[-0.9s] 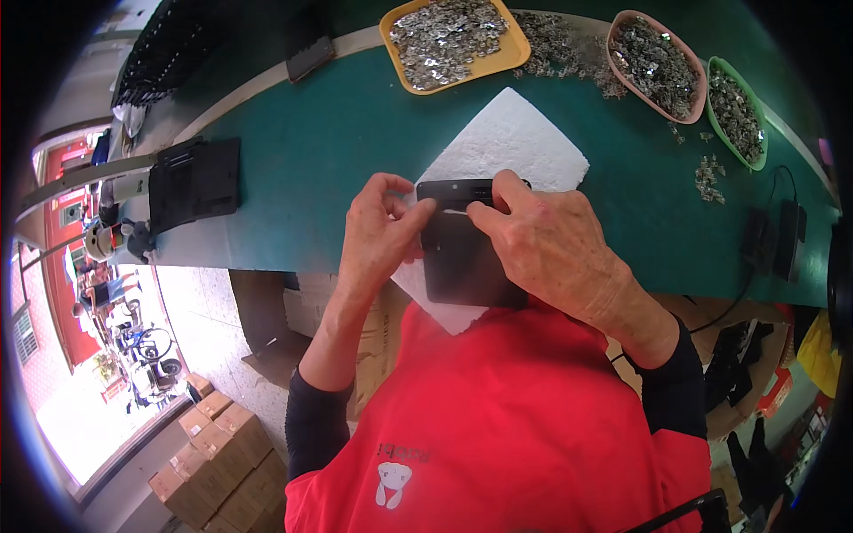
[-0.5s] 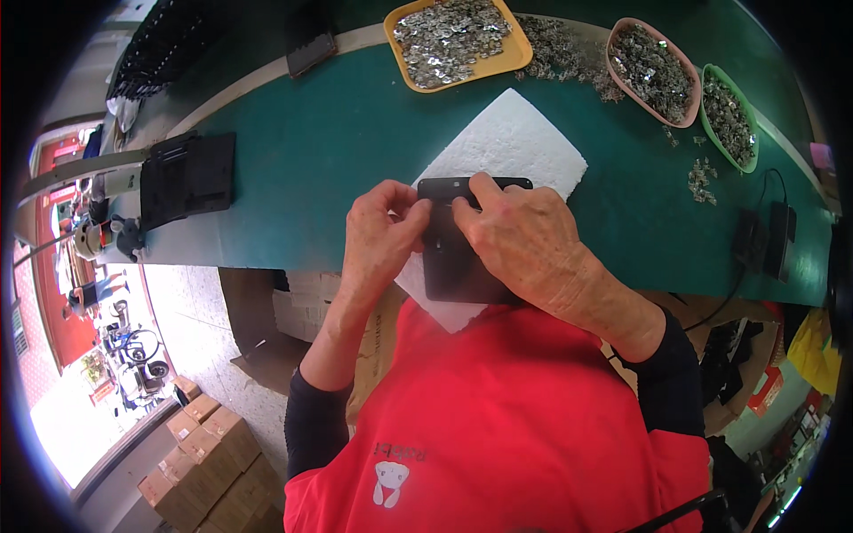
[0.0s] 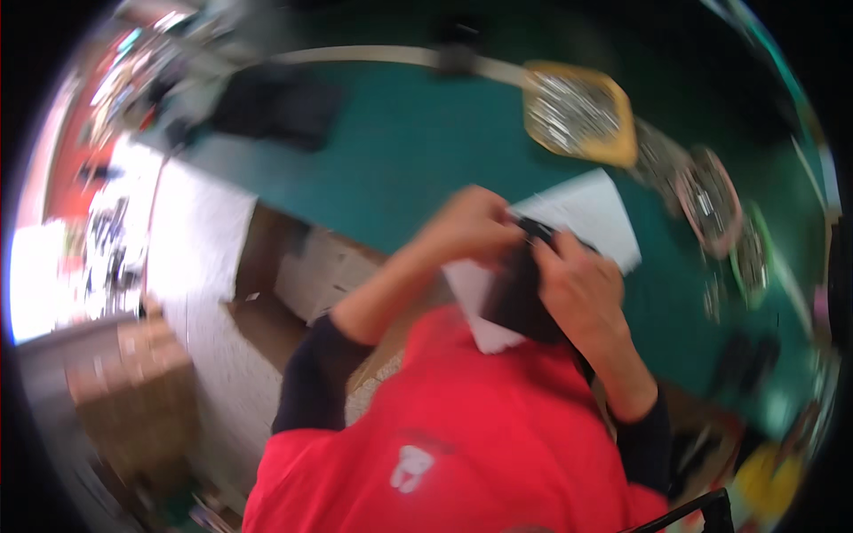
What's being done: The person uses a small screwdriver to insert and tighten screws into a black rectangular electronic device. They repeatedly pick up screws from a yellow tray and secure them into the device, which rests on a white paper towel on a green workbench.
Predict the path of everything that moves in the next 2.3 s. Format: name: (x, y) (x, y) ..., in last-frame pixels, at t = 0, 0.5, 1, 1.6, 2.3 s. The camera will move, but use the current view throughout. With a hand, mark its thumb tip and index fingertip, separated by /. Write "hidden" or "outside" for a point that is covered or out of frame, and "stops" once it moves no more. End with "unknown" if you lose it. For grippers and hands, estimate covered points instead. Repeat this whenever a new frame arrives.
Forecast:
left hand: (515, 234)/(507, 243) (536, 231)/(520, 228) (524, 222)/(523, 216) (512, 228)/(514, 221) (514, 225)/(524, 207)
right hand: (551, 264)/(544, 255) (567, 249)/(560, 236) (572, 259)/(558, 239) stops

